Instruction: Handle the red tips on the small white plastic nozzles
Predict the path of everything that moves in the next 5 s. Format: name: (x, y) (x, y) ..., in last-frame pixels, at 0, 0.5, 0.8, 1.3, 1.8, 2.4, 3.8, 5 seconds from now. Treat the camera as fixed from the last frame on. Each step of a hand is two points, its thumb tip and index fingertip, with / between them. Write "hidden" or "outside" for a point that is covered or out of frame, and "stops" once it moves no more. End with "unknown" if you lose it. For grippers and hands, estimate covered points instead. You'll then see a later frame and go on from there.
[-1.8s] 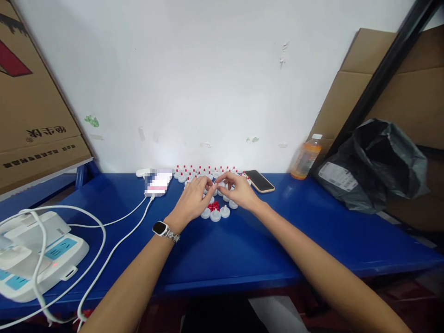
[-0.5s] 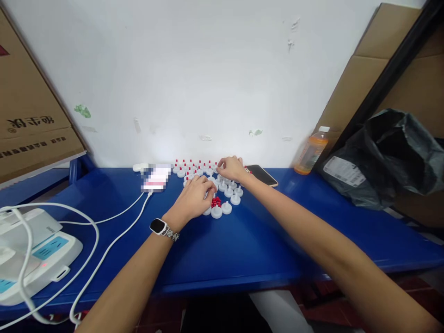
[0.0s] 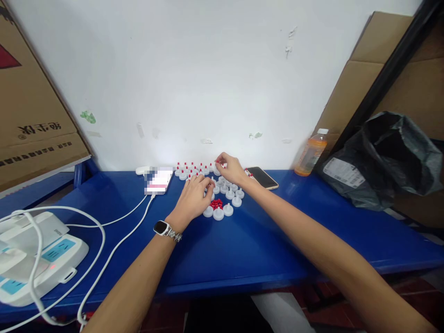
small white plastic nozzle: (217, 170) (225, 186) (221, 185) (221, 185) (225, 176) (215, 177) hidden hidden
left hand: (213, 186)/(214, 188) (221, 185)/(220, 192) (219, 177)/(219, 190) (218, 178)/(217, 189) (220, 194)/(221, 199) (214, 194)/(216, 198) (214, 189)/(215, 194) (221, 194)/(220, 197)
right hand: (217, 165)/(215, 163) (224, 190)/(222, 185) (226, 185)/(222, 185) (226, 185)/(226, 183) (225, 174)/(224, 173) (216, 174)/(215, 176) (215, 171)/(218, 170) (232, 181)/(230, 172)

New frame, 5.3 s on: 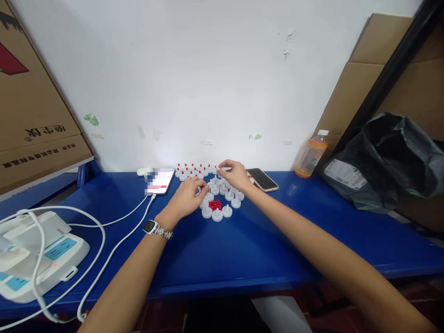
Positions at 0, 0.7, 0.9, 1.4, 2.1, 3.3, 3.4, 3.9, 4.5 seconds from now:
small white plastic nozzle: hidden hidden hidden hidden hidden (202, 181) (208, 181) (227, 192) (225, 189)
left hand: (207, 187)/(207, 193) (189, 187)/(191, 189) (189, 189)/(190, 191) (217, 187)/(215, 192) (224, 195)/(223, 199) (197, 175)/(197, 177) (204, 176)/(203, 179) (223, 188)/(219, 196) (221, 183)/(217, 193)
right hand: (218, 171)/(219, 170) (202, 178)/(202, 177) (196, 184)/(199, 183) (218, 191)/(216, 185) (231, 180)/(229, 176) (201, 187)/(200, 180) (207, 187)/(206, 180) (225, 186)/(227, 193) (224, 181)/(227, 193)

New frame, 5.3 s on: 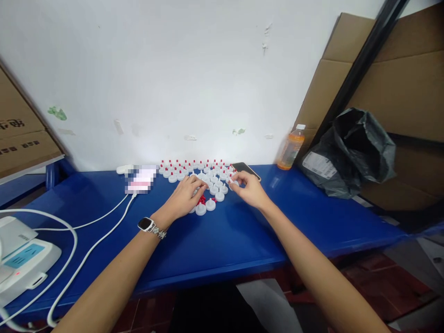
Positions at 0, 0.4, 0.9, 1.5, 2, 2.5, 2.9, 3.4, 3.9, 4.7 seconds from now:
small white plastic nozzle: hidden hidden (227, 177) (199, 173) (183, 170) (193, 167) (193, 174) hidden hidden hidden
left hand: (206, 187)/(208, 189) (198, 181)/(198, 187) (204, 184)/(203, 190) (201, 181)/(201, 166) (187, 171)/(187, 167) (190, 179)/(186, 172) (182, 179)/(181, 188) (173, 182)/(175, 183) (175, 183)/(176, 184) (201, 183)/(199, 168)
right hand: (230, 184)/(230, 184) (227, 192)/(226, 188) (229, 176)/(229, 175) (203, 168)/(208, 181) (212, 176)/(217, 186) (196, 164)/(197, 165) (196, 170)/(195, 171) (176, 172)/(182, 173) (180, 172)/(185, 173) (202, 168)/(207, 182)

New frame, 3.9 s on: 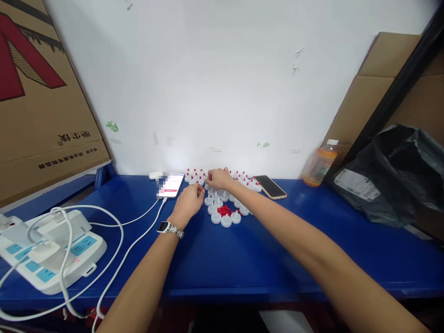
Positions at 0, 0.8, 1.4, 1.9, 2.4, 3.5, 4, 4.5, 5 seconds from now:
small white plastic nozzle: hidden (228, 184) (222, 187) (215, 180) (206, 189) hidden hidden hidden hidden
small white plastic nozzle: hidden hidden hidden hidden hidden (226, 183) (201, 171) (218, 187) (209, 183)
left hand: (203, 191)/(204, 192) (232, 194)/(231, 178) (224, 191)/(222, 184) (212, 191)/(207, 185) (202, 200)/(204, 201) (229, 190)/(228, 179) (212, 175)/(211, 171) (221, 192)/(218, 183) (207, 192)/(209, 189)
right hand: (206, 180)/(210, 181) (234, 179)/(237, 193) (236, 191)/(237, 200) (219, 177)/(220, 178) (207, 185)/(205, 187) (231, 179)/(236, 190) (245, 174)/(246, 189) (222, 184)/(223, 185) (210, 180)/(208, 180)

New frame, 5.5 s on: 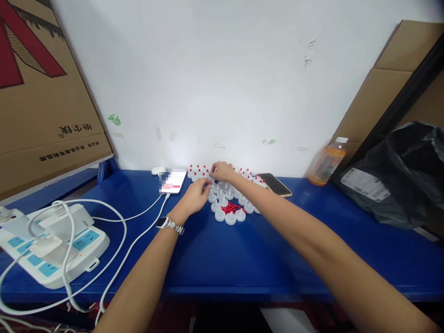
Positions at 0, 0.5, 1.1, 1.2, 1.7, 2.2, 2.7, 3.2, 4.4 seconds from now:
small white plastic nozzle: hidden (221, 176) (233, 181) (234, 181) (224, 174) (224, 186) (218, 174) (216, 181) hidden
left hand: (210, 186)/(213, 185) (225, 185)/(222, 171) (236, 186)/(234, 178) (236, 184)/(234, 179) (224, 174)/(222, 176) (229, 193)/(226, 184) (213, 185)/(211, 177) (212, 191)/(214, 185) (234, 189)/(233, 178)
right hand: (211, 174)/(213, 173) (225, 169)/(228, 178) (241, 172)/(244, 190) (241, 171)/(244, 190) (248, 169)/(250, 187) (237, 187)/(238, 187) (223, 170)/(224, 172) (216, 175)/(216, 177) (238, 175)/(239, 191)

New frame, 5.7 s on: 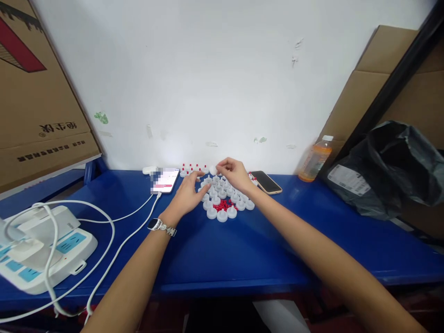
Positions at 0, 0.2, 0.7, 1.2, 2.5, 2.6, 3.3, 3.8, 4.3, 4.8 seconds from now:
left hand: (211, 186)/(206, 176) (209, 191)/(205, 181) (207, 188)/(207, 184) (204, 184)/(203, 179) (228, 189)/(228, 177) (229, 187)/(228, 177) (220, 191)/(217, 183) (217, 189)/(214, 187) (218, 190)/(216, 190) (219, 190)/(218, 191)
right hand: (216, 169)/(217, 170) (213, 166)/(211, 168) (208, 169)/(208, 168) (208, 162)/(207, 164) (229, 171)/(236, 190) (230, 171)/(234, 190) (227, 184)/(227, 184) (225, 168)/(222, 169) (220, 173)/(218, 175) (227, 172)/(227, 171)

